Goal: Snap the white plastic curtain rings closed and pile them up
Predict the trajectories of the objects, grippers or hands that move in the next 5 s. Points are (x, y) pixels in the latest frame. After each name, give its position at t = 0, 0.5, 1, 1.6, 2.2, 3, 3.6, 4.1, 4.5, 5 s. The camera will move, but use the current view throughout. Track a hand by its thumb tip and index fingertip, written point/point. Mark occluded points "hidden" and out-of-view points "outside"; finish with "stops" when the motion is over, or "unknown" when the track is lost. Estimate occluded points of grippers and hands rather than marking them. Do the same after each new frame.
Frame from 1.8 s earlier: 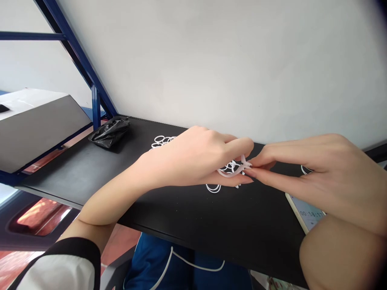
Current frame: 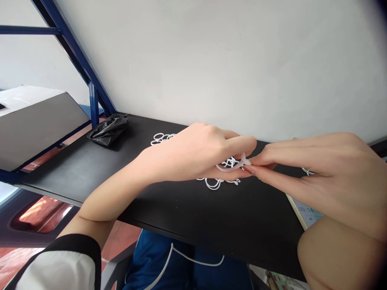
left hand: (256, 176)/(234, 162) (256, 174)/(234, 161) (252, 168)/(231, 163) (267, 203)/(240, 166) (267, 200)/(241, 164) (266, 199)/(240, 165) (265, 197)/(241, 165) (265, 198)/(241, 164) (262, 185)/(238, 164) (262, 176)/(236, 157)
right hand: (259, 161)/(266, 182) (257, 162)/(263, 183) (255, 165)/(259, 181) (260, 165)/(261, 172) (261, 163)/(263, 167) (260, 162)/(266, 170) (260, 162)/(264, 166) (261, 163)/(262, 166) (262, 162)/(266, 171) (258, 156)/(268, 171)

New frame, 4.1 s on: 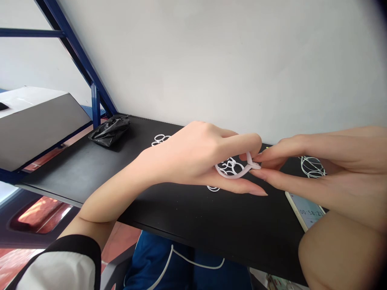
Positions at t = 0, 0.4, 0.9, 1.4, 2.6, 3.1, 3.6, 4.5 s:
white plastic curtain ring: (233, 165) (235, 164) (234, 159) (231, 152) (188, 145) hidden hidden hidden
white plastic curtain ring: (200, 175) (200, 175) (200, 175) (200, 175) (200, 175) (199, 171) (207, 155) (229, 147)
left hand: (266, 199)/(242, 165) (263, 186)/(239, 165) (263, 177)/(237, 158) (252, 166)/(233, 147) (190, 152)/(186, 145) (181, 150)/(181, 151) (191, 151)/(188, 147) (236, 157)/(223, 152)
right hand: (262, 164)/(263, 167) (263, 163)/(267, 172) (259, 157)/(268, 172) (249, 152)/(258, 164) (199, 166)/(199, 159) (205, 167)/(201, 168) (207, 143)/(206, 148) (267, 121)/(239, 128)

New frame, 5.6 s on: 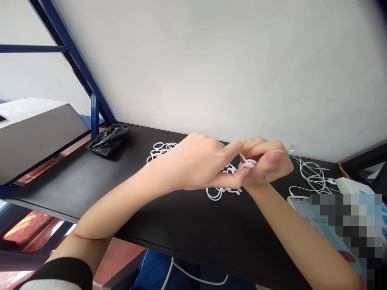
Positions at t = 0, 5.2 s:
white plastic curtain ring: (241, 162) (220, 157)
left hand: (250, 171)/(224, 163) (233, 159)/(223, 157)
right hand: (274, 155)/(251, 164) (232, 159)/(217, 159)

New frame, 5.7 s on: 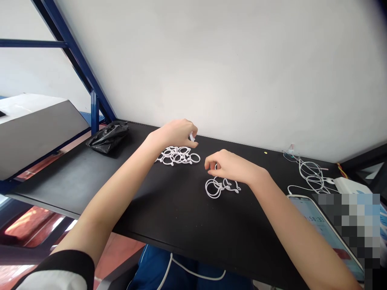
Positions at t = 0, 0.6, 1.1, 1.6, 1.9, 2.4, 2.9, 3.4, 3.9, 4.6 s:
white plastic curtain ring: (192, 137) (182, 147) hidden hidden hidden hidden hidden hidden hidden hidden
white plastic curtain ring: (212, 188) (211, 183) (202, 170) (204, 159) (218, 140) (220, 138) (212, 126) (211, 125) (210, 128) (215, 131)
left hand: (196, 143)/(192, 141) (184, 148)/(184, 145) (180, 155)/(183, 151) (193, 151)/(191, 144) (208, 139)/(223, 130) (228, 148)/(226, 131) (228, 136)/(216, 121) (225, 136)/(217, 121) (231, 136)/(218, 128) (235, 140)/(214, 131)
right hand: (213, 173)/(211, 174) (214, 178)/(214, 180) (203, 164)/(203, 169) (204, 153)/(202, 157) (219, 130)/(218, 133) (222, 130)/(222, 132) (231, 130)/(224, 129) (223, 134)/(223, 133) (227, 134)/(225, 130) (229, 138)/(225, 147)

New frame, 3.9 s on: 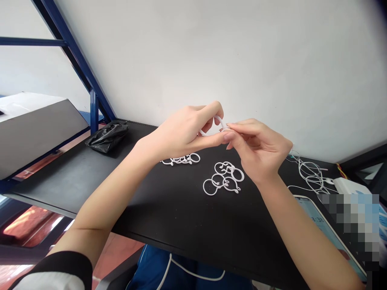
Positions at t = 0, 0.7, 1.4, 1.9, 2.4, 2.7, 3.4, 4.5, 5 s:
left hand: (232, 136)/(218, 127) (236, 140)/(214, 131) (230, 136)/(213, 131) (238, 139)/(213, 131) (226, 131)/(212, 132) (224, 131)/(212, 132) (223, 130)/(211, 132) (225, 131)/(213, 135) (224, 132)/(214, 136)
right hand: (227, 134)/(225, 130) (230, 138)/(225, 147) (229, 138)/(225, 149) (227, 139)/(226, 150) (226, 140)/(227, 152) (226, 140)/(227, 152) (226, 141)/(227, 153) (228, 141)/(230, 156) (227, 142)/(228, 156)

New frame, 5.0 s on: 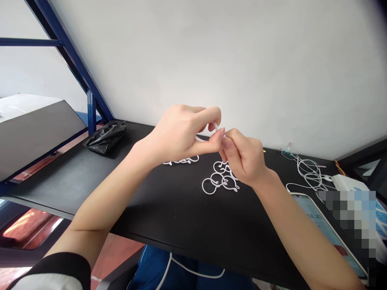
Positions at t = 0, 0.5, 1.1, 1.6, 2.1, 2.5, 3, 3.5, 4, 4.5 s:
white plastic curtain ring: (208, 132) (204, 139) (204, 150) (210, 132) (188, 148) hidden hidden hidden hidden hidden
white plastic curtain ring: (209, 186) (209, 186) (209, 186) (209, 186) (209, 186) (211, 187) (215, 168) (221, 147) (232, 145) (231, 148)
left hand: (220, 130)/(210, 135) (213, 135)/(208, 143) (216, 141)/(206, 151) (208, 132)/(208, 134) (187, 143)/(185, 148) (177, 145)/(180, 148) (205, 145)/(190, 149) (222, 152)/(205, 151) (226, 152)/(222, 140) (222, 150)/(222, 145)
right hand: (224, 141)/(225, 155) (218, 149)/(228, 167) (205, 161)/(212, 177) (209, 147)/(219, 159) (204, 170)/(211, 174) (212, 186)/(209, 184) (210, 164)/(217, 166) (216, 144)/(227, 150) (222, 137)/(233, 142) (231, 158)/(228, 160)

